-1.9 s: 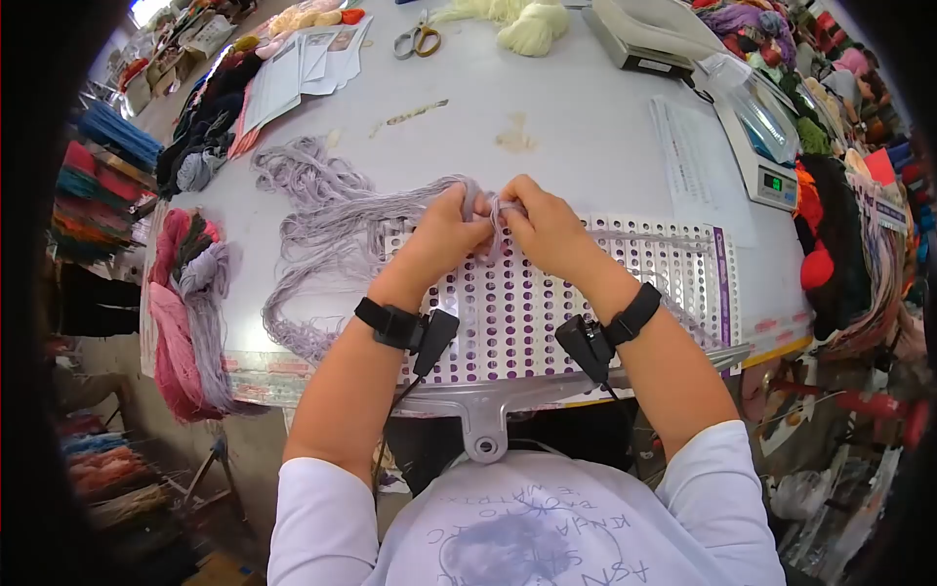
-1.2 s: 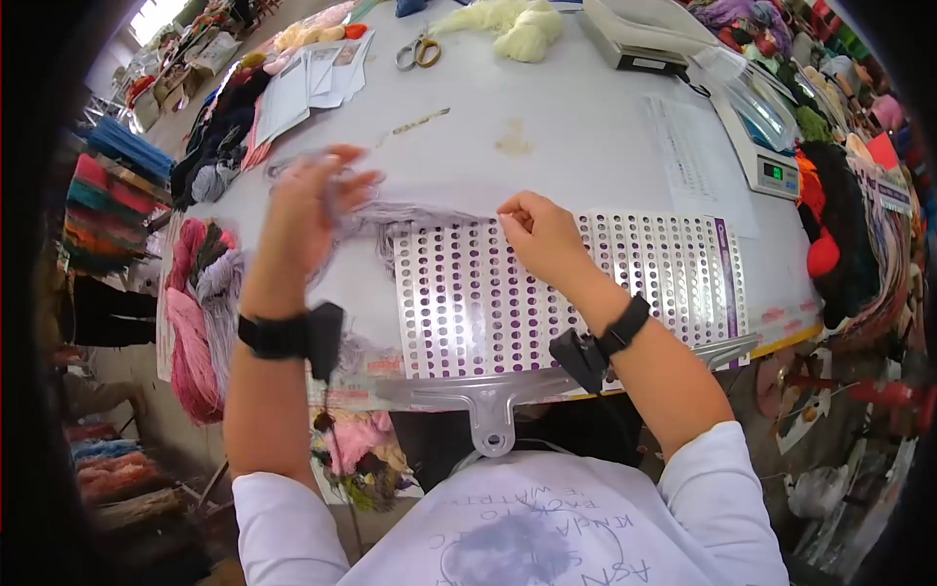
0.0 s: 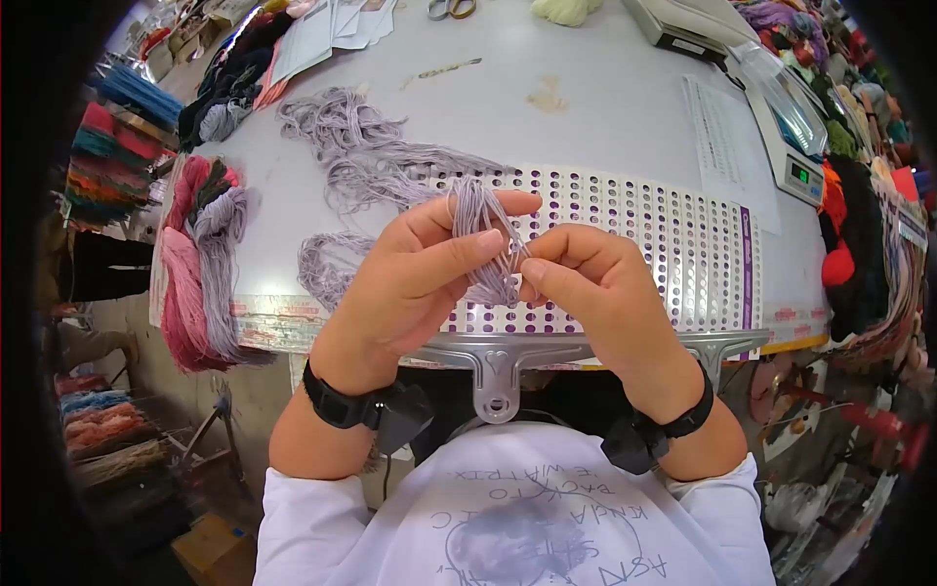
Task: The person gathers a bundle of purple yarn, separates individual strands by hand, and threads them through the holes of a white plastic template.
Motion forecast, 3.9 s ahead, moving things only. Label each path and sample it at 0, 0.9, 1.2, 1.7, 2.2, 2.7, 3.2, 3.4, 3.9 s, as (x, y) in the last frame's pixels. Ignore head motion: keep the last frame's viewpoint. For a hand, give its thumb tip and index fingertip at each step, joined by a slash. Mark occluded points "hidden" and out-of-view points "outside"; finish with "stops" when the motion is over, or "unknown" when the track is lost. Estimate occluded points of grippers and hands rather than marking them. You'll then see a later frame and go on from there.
loose bundle of lilac yarn strands: (480, 234) (441, 227) (440, 225) (442, 228) (445, 227) (435, 225) (451, 229) (455, 227) (444, 223)
left hand: (495, 234)/(524, 200) (469, 245)/(488, 198) (474, 236)/(492, 194) (477, 235)/(495, 191) (473, 230)/(497, 194) (439, 212)/(483, 196) (458, 235)/(484, 202) (460, 231)/(490, 213) (436, 206)/(472, 187)
right hand: (532, 271)/(521, 272) (529, 265)/(527, 266) (526, 273)/(508, 270) (530, 272)/(501, 271) (491, 280)/(491, 282) (508, 254)/(497, 261) (484, 280)/(484, 269) stops

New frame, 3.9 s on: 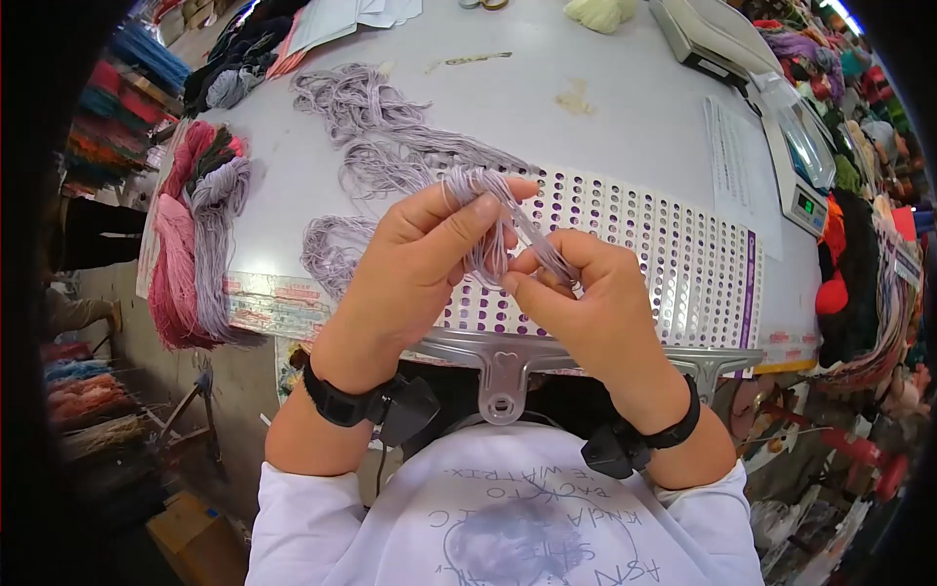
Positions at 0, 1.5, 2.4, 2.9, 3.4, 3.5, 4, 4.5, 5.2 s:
loose bundle of lilac yarn strands: (488, 220) (574, 293) (530, 166) (508, 154) (637, 188) (643, 190) (477, 131) (547, 147) (365, 118)
left hand: (488, 201)/(521, 185) (264, 101)/(280, 91) (551, 184)/(552, 178) (555, 176)/(550, 170) (569, 173)/(566, 180) (566, 172)/(563, 179) (442, 87)/(452, 93) (576, 177)/(575, 162) (289, 38)/(285, 43)
right hand: (517, 281)/(523, 279) (877, 345)/(873, 338) (641, 157)/(632, 175) (589, 175)/(584, 182) (581, 189)/(577, 191) (584, 191)/(578, 192) (590, 199)/(587, 194) (595, 171)/(595, 157) (592, 187)/(587, 175)

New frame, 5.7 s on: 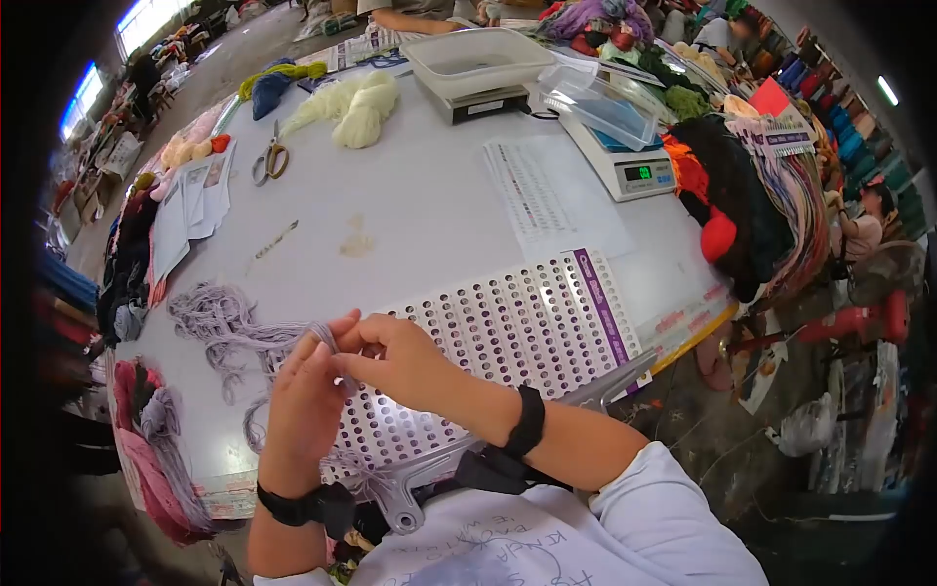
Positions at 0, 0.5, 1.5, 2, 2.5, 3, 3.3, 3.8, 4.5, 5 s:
loose bundle of lilac yarn strands: (322, 340) (329, 375) (319, 404) stops
left hand: (321, 345)/(347, 318) (328, 371)/(344, 357) (312, 393)/(333, 379) (305, 390)/(346, 367) (294, 392)/(341, 368) (297, 397)/(341, 373) (296, 398)/(333, 376) (312, 413)/(324, 382) (306, 412)/(318, 393) (310, 408)/(319, 389)
right hand: (341, 361)/(345, 350) (358, 378)/(359, 387) (352, 409)/(347, 419) (341, 413)/(345, 409) (334, 408)/(336, 407) (342, 417)/(337, 411) (347, 419)/(346, 417) (344, 413)/(346, 413) (342, 428)/(347, 422) (344, 435)/(353, 434)

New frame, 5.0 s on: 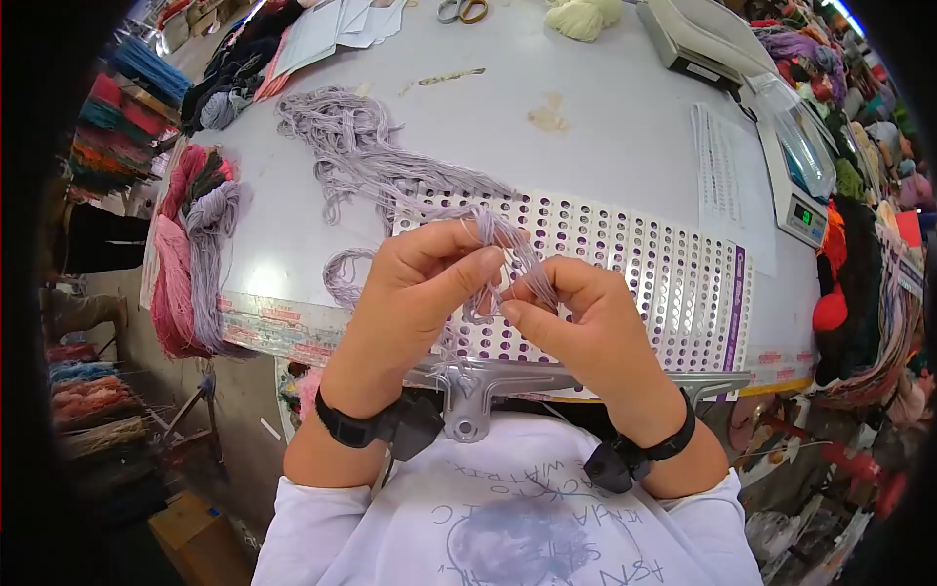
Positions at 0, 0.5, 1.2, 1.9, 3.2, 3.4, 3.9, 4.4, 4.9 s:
loose bundle of lilac yarn strands: (502, 256) (500, 254) (505, 253) (522, 302) (327, 252) (412, 203) (473, 189) (458, 183) (489, 170)
left hand: (494, 258)/(512, 240) (487, 253)/(508, 243) (501, 275)/(517, 224) (425, 336)/(471, 297) (205, 148)/(223, 123) (470, 188)/(486, 178) (536, 198)/(535, 195) (524, 180)/(520, 185) (499, 142)/(502, 149)
right hand: (513, 311)/(517, 314) (521, 307)/(522, 312) (526, 304)/(526, 299) (646, 360)/(625, 333) (878, 251)/(866, 238) (684, 206)/(669, 209) (555, 201)/(555, 207) (566, 219)/(564, 203) (579, 201)/(581, 194)

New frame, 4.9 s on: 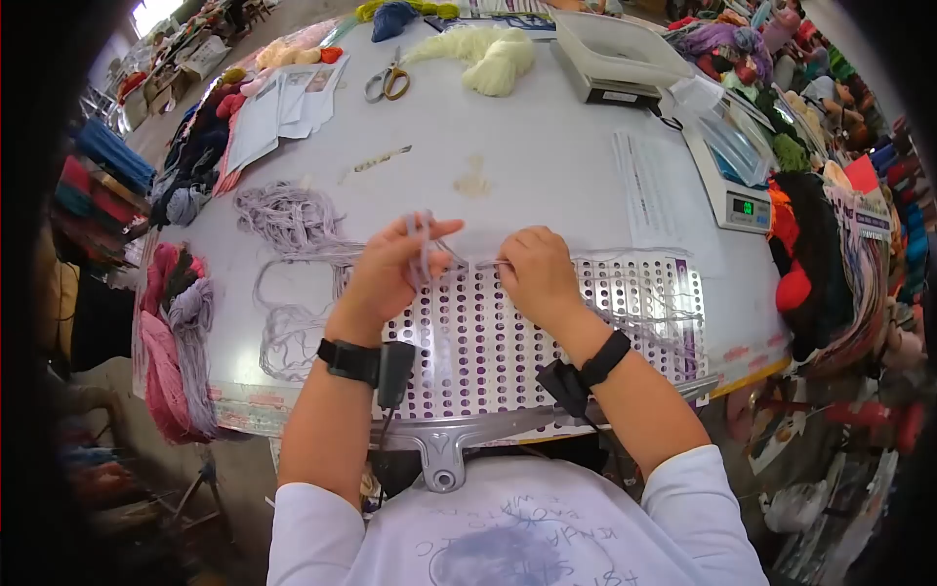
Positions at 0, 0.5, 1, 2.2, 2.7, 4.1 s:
loose bundle of lilac yarn strands: (419, 252) (363, 241) (381, 262) (456, 349) (453, 346) (410, 331)
left hand: (421, 227)/(424, 233) (357, 215)/(345, 226) (377, 216)/(401, 207) (450, 327)/(480, 295) (442, 327)/(472, 295) (411, 336)/(425, 303)
right hand: (506, 261)/(507, 254) (508, 268)/(505, 256) (494, 270)/(493, 266) (495, 337)/(488, 339) (483, 366)/(481, 329) (485, 339)/(477, 338)

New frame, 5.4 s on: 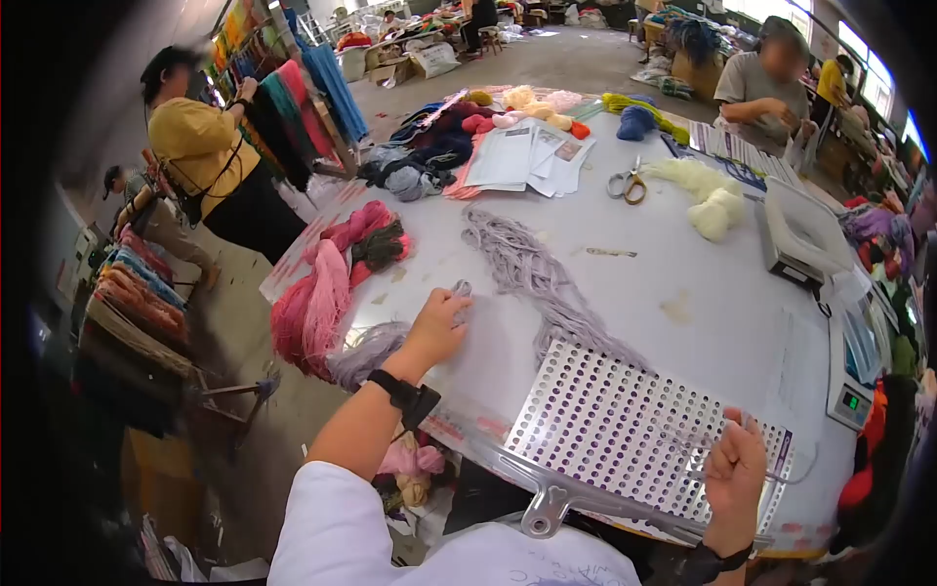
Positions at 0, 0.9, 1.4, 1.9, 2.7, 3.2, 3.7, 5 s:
thick lilac yarn skein: (381, 344) (618, 433) (608, 444) (624, 423) (668, 423) (660, 420) (638, 389) (613, 414)
left hand: (466, 331)/(478, 302) (607, 423)/(630, 394) (607, 423)/(608, 408) (628, 401)/(649, 403) (575, 439)/(590, 416) (625, 423)/(640, 406) (667, 415)/(683, 404) (647, 419)/(672, 407)
right hand: (734, 426)/(728, 413) (637, 443)/(649, 420) (635, 443)/(645, 427) (652, 442)/(655, 429) (727, 416)/(727, 423) (668, 429)/(667, 421) (724, 426)/(710, 431) (654, 440)/(649, 437)

